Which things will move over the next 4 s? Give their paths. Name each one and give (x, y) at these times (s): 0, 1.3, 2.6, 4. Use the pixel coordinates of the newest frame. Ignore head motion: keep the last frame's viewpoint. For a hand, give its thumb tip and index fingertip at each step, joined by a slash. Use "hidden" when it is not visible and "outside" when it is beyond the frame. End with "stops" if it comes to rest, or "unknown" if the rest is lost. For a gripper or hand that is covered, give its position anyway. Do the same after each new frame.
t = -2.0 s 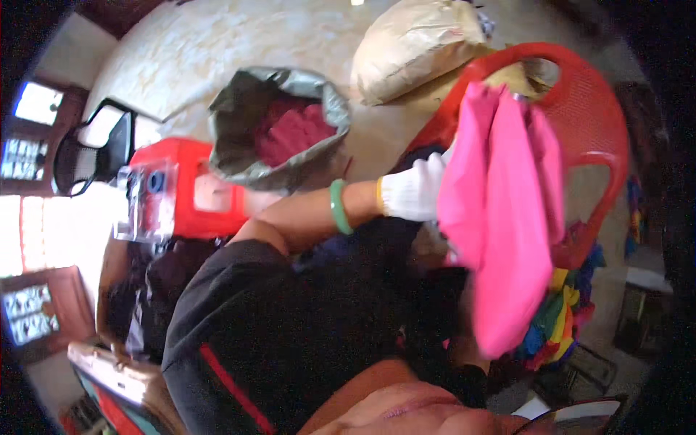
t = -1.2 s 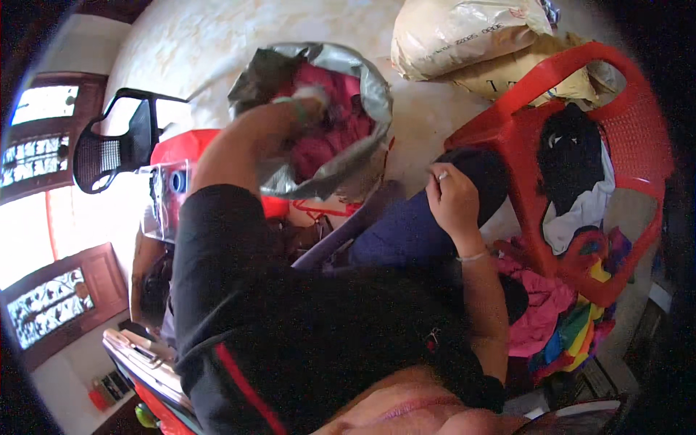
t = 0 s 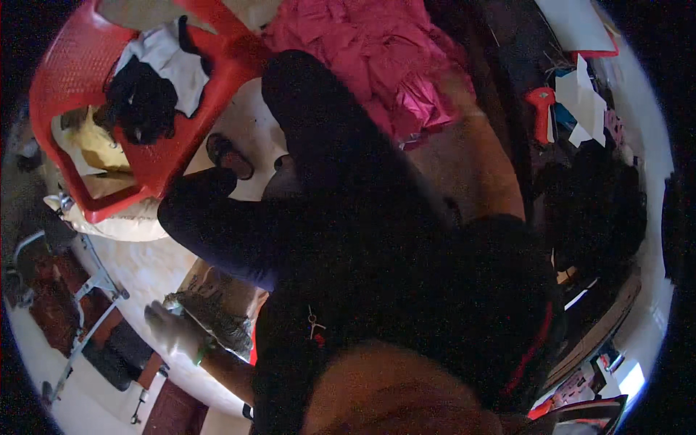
pink umbrella with silver lining: (402, 65) (108, 98) hidden hidden
left hand: (157, 303)/(152, 303) (223, 151)/(216, 137) (76, 168)/(74, 147) unknown

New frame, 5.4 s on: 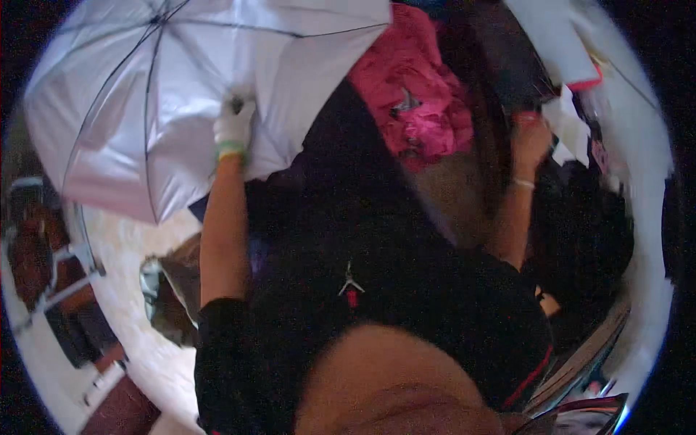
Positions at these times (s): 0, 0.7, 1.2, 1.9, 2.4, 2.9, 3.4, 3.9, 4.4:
pink umbrella with silver lining: (190, 92) (214, 99) (222, 93) (223, 94) (219, 93) (222, 95) (229, 108) (239, 126) (240, 128)
red tagging gun: (526, 119) (334, 5) (218, 48) (220, 54) (215, 55) (216, 50) (250, 70) (266, 110) (267, 112)
left hand: (246, 109)/(228, 111) (237, 105)/(225, 112) (208, 79)/(197, 85) (203, 79)/(208, 82) (204, 77)/(210, 80) (204, 76)/(203, 81) (247, 119)/(238, 125) (248, 132)/(247, 137) (245, 134)/(248, 137)
right hand: (515, 118)/(530, 117) (364, 22)/(353, 25) (227, 57)/(224, 56) (226, 71)/(225, 71) (222, 71)/(222, 73) (229, 64)/(231, 71) (263, 81)/(260, 79) (273, 130)/(274, 121) (269, 129)/(269, 133)

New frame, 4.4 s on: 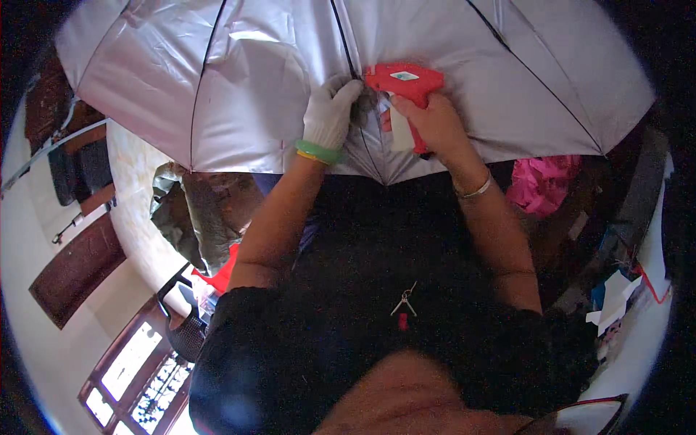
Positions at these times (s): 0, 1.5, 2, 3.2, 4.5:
pink umbrella with silver lining: (353, 67) (354, 5) (350, 12) (350, 15) (350, 45)
red tagging gun: (408, 87) (508, 63) outside outside (432, 13)
left hand: (358, 82)/(356, 81) outside outside outside (359, 61)/(342, 55)
right hand: (392, 99)/(387, 98) (494, 69)/(482, 55) outside outside (419, 34)/(412, 25)

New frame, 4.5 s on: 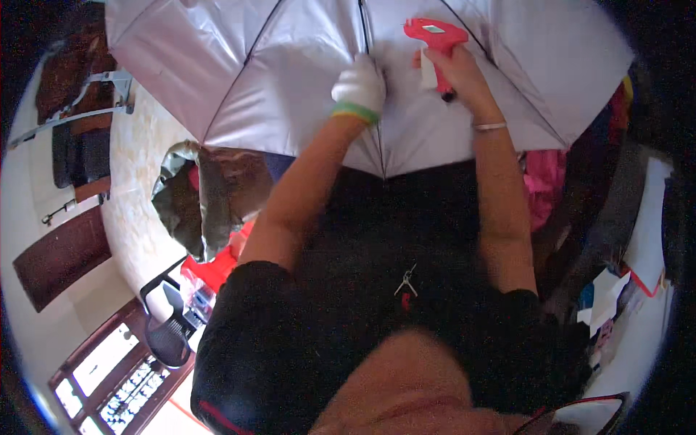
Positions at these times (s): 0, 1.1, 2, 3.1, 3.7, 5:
pink umbrella with silver lining: (368, 63) (370, 77) (367, 74) (374, 70) (371, 16) (369, 36)
red tagging gun: (438, 41) (410, 101) (409, 99) (412, 95) (544, 100) (401, 16)
left hand: (374, 77)/(360, 71) (373, 92)/(367, 94) (374, 96)/(368, 96) (378, 94)/(369, 89) (284, 18)/outside (362, 12)/(356, 18)
right hand: (427, 58)/(421, 51) (398, 111)/(394, 111) (397, 108)/(392, 109) (397, 108)/(393, 111) (531, 99)/(524, 87) (391, 25)/(391, 19)

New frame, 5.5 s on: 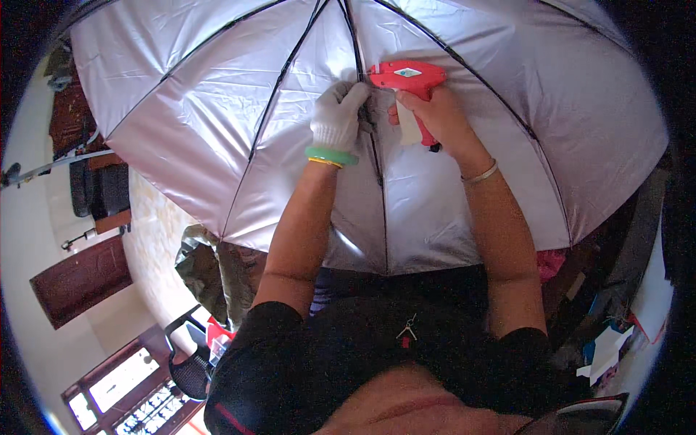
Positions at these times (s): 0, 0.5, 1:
pink umbrella with silver lining: (370, 114) (370, 118) (379, 126)
red tagging gun: (411, 83) (405, 83) (507, 157)
left hand: (365, 89)/(365, 93) (369, 85)/(373, 89) (383, 135)/(358, 115)
right hand: (397, 96)/(395, 94) (389, 101)/(390, 106) (492, 166)/(481, 159)

